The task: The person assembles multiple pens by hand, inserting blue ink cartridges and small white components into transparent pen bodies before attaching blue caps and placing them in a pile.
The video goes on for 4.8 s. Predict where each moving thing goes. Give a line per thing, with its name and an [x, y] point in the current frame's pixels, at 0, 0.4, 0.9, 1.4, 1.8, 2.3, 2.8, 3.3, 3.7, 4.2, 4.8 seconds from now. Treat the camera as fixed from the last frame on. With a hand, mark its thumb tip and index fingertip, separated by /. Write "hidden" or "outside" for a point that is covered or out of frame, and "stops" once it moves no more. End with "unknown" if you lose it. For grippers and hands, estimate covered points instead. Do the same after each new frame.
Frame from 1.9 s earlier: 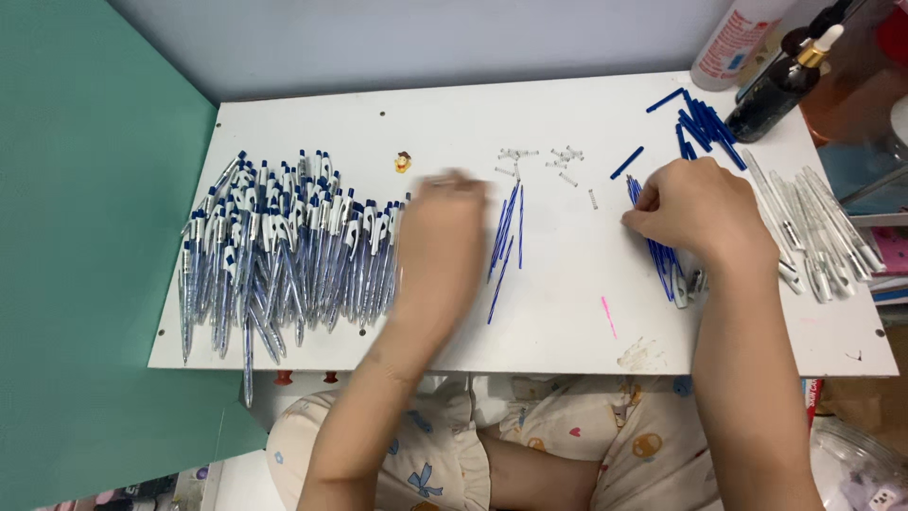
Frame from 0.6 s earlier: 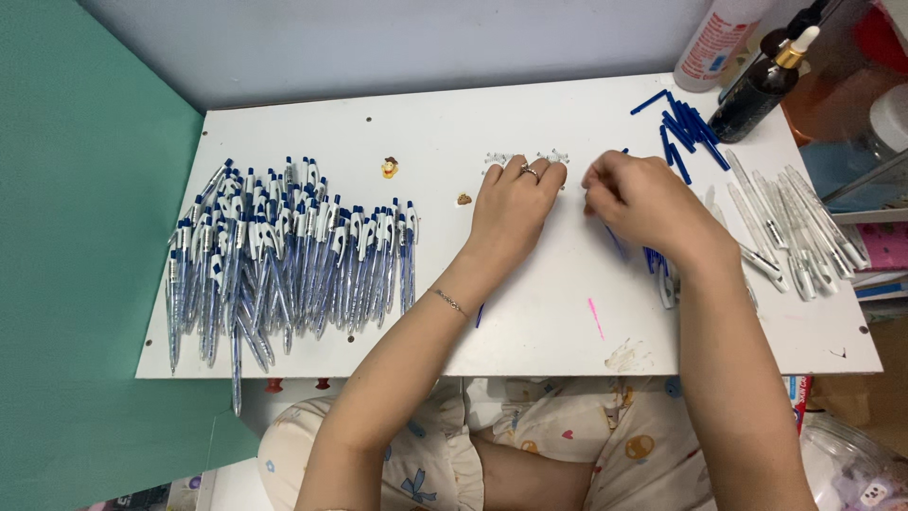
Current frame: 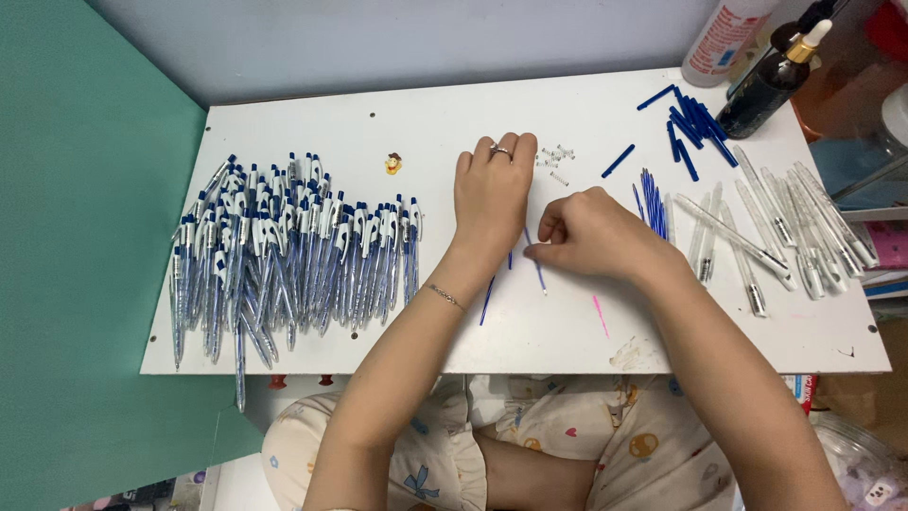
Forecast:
blue ink cartridge: [535, 260] [555, 201] [619, 111] [625, 111] [603, 119] [579, 114] [593, 130] [599, 140] [462, 95] [461, 93] [454, 87]
transparent pen body with white clip: [731, 236] [731, 236] [731, 236] [731, 236] [731, 236] [698, 203] [725, 89] [774, 89] [648, 98] [591, 125] [578, 132]
left hand: [516, 161]/[526, 158] [522, 154]/[528, 153] [552, 171]/[553, 167] [554, 171]/[558, 163] [563, 169]/[572, 161] [558, 169]/[566, 167] [560, 177]/[566, 178] [558, 181]/[568, 180] [507, 111]/[513, 98] [512, 115]/[517, 101] [506, 110]/[513, 96]
right hand: [537, 253]/[545, 244] [563, 223]/[573, 222] [610, 112]/[628, 89] [614, 111]/[633, 94] [573, 161]/[583, 126] [697, 212]/[702, 212] [693, 86]/[668, 77] [822, 87]/[830, 69] [727, 89]/[704, 87] [638, 118]/[628, 114] [618, 129]/[608, 121]

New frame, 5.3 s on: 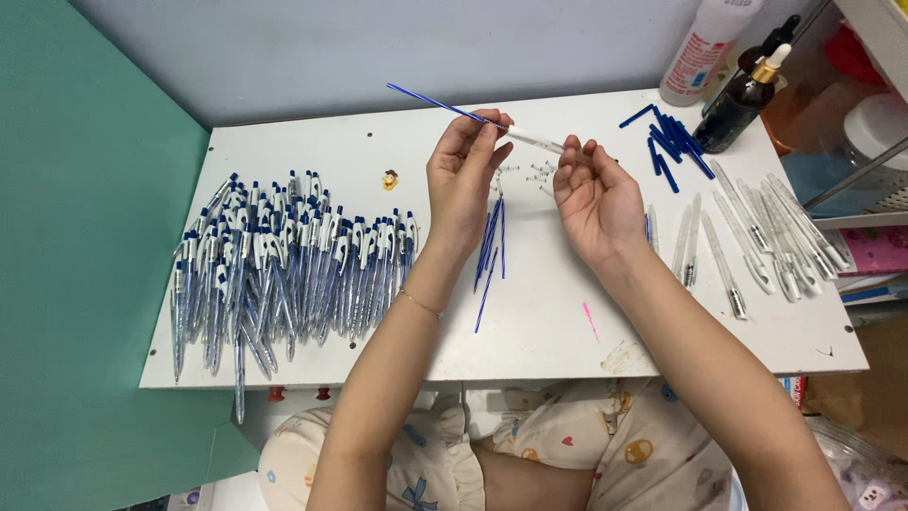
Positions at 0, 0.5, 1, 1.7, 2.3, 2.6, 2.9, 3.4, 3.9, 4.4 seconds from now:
blue ink cartridge: [443, 105] [443, 99] [451, 85] [408, 94] [388, 96] [392, 101] [455, 110] hidden hidden hidden
transparent pen body with white clip: [556, 148] [533, 161] [507, 178] [503, 173] [503, 168] [502, 167] [500, 164] [518, 154] [535, 159] [539, 172]
blue pen cap plunger: [600, 174] [600, 174] [600, 174] [600, 174] [600, 174] [600, 174] [600, 174] [603, 174] [619, 130] [607, 138]
left hand: [490, 126]/[496, 113] [494, 126]/[507, 99] [485, 126]/[508, 102] [445, 123]/[475, 125] [435, 121]/[460, 122] [431, 128]/[455, 123] [463, 128]/[484, 113] [514, 139]/[531, 124] [538, 162]/[557, 134] [532, 183]/[557, 160]
right hand: [597, 150]/[587, 145] [553, 162]/[521, 178] [518, 185]/[489, 227] [527, 178]/[531, 205] [531, 171]/[533, 204] [535, 169]/[533, 199] [526, 174]/[523, 211] [613, 180]/[603, 171] [611, 131]/[616, 121] [613, 126]/[597, 134]

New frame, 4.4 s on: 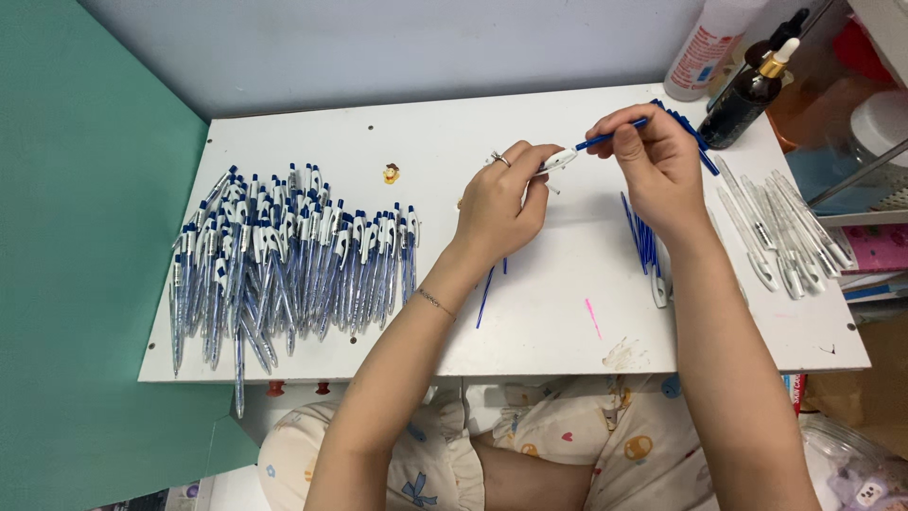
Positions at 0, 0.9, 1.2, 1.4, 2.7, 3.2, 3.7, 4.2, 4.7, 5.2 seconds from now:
transparent pen body with white clip: [542, 168] [545, 178] [548, 181] [566, 192] [569, 222] [568, 227] [453, 225] [416, 243] [381, 259] [349, 275]
blue pen cap plunger: [611, 133] [595, 145] [593, 143] [590, 138] hidden hidden hidden hidden hidden hidden
left hand: [534, 179]/[560, 156] [539, 188]/[562, 172] [546, 187]/[570, 167] [562, 204]/[595, 167] [567, 221]/[607, 202] [565, 224]/[607, 204] [470, 257]/[482, 205] [328, 274]/[322, 260] [352, 277]/[339, 243] [514, 197]/[529, 185]
right hand: [618, 121]/[601, 130] [590, 143]/[573, 128] [582, 148]/[584, 116] [592, 140]/[601, 128] [599, 143]/[599, 162] [596, 159]/[605, 173] [632, 170]/[637, 172] [620, 192]/[628, 194] [627, 203]/[628, 190] [616, 162]/[612, 139]

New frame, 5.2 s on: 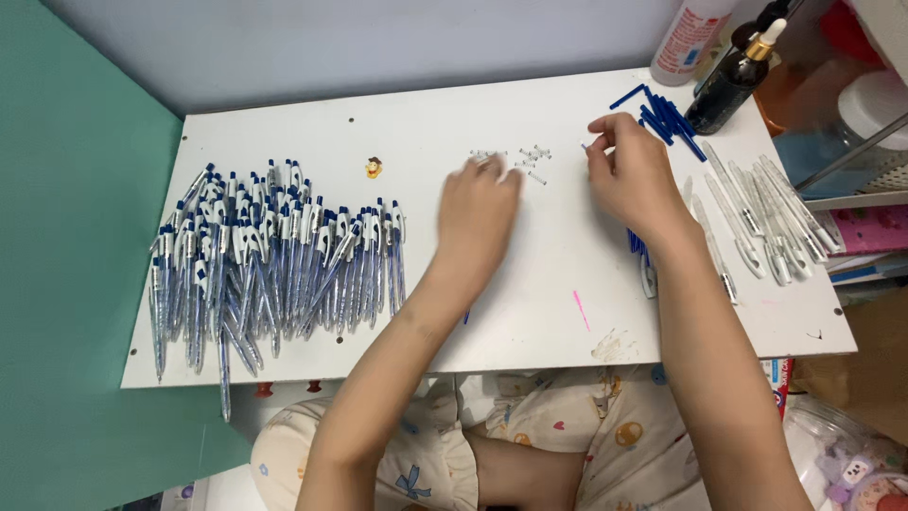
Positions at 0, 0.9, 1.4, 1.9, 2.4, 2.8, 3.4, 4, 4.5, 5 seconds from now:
blue ink cartridge: [587, 150] [552, 175] [565, 132] [530, 131] [435, 99] [436, 101] [436, 106] [505, 119] hidden hidden
transparent pen body with white clip: hidden hidden hidden [703, 219] [589, 129] [575, 153] [547, 149] [502, 189] [513, 167] [545, 182]
left hand: [498, 191]/[513, 178] [521, 179]/[518, 182] [534, 174]/[545, 163] [545, 167]/[552, 167] [472, 120]/[479, 109] [469, 117]/[476, 107] [486, 123]/[497, 102] [502, 138]/[517, 100] [529, 165]/[552, 141] [548, 170]/[543, 136]
right hand: [600, 153]/[596, 130] [567, 175]/[548, 165] [616, 145]/[614, 140] [684, 249]/[693, 279] [549, 126]/[560, 124] [540, 148]/[552, 149] [532, 158]/[534, 132] [659, 156]/[667, 149] [667, 150]/[671, 150] [632, 120]/[614, 119]

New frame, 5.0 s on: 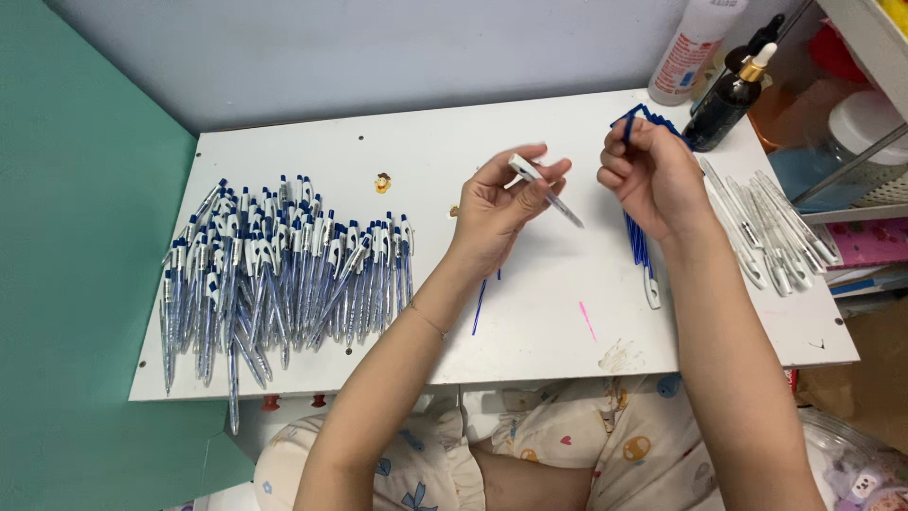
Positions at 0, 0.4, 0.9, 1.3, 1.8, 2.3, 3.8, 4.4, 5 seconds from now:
transparent pen body with white clip: [548, 192] [550, 185] [536, 179] [536, 176] [546, 202] [549, 190] [553, 194] stops
blue pen cap plunger: [629, 128] [611, 122] [613, 139] [604, 144] [594, 154] [624, 121] [599, 156] [595, 158] [589, 165]
left hand: [551, 180]/[545, 149] [563, 190]/[578, 165] [548, 184]/[571, 163] [549, 178]/[566, 155] [569, 196]/[572, 172] [563, 189]/[569, 167] [566, 197]/[572, 176] stops
right hand: [628, 134]/[611, 134] [617, 131]/[622, 134] [617, 131]/[612, 122] [609, 144]/[616, 121] [588, 159]/[594, 129] [630, 132]/[630, 122] [590, 156]/[599, 120] [579, 162]/[588, 132] [597, 149]/[581, 135]

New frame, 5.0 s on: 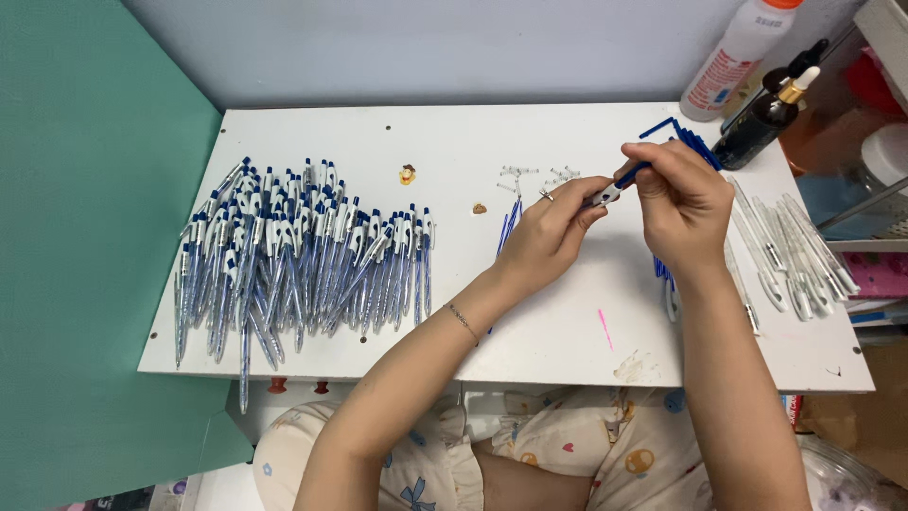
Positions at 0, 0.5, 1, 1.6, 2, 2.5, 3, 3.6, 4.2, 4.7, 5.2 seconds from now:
transparent pen body with white clip: [589, 204] [592, 199] [602, 233] [605, 247] [608, 249] hidden hidden [346, 321] [346, 321] [335, 294] [336, 247]
blue ink cartridge: hidden hidden hidden hidden hidden hidden hidden [638, 205] [640, 180] [632, 187] [619, 175]
left hand: [599, 208]/[606, 190] [595, 203]/[603, 183] [607, 209]/[621, 181] [605, 219]/[631, 199] [608, 219]/[630, 200] [397, 222]/[393, 210] [353, 234]/[340, 222] [496, 209]/[507, 192] [382, 333]/[372, 310] [320, 340]/[312, 344] [343, 273]/[328, 267]
right hand: [639, 159]/[624, 144] [615, 175]/[611, 161] [627, 163]/[619, 155] [637, 178]/[628, 180] [632, 178]/[616, 179] [612, 213]/[623, 203] [638, 223]/[638, 208] [647, 217]/[655, 208] [647, 193]/[645, 166] [641, 198]/[633, 172] [634, 187]/[624, 157]

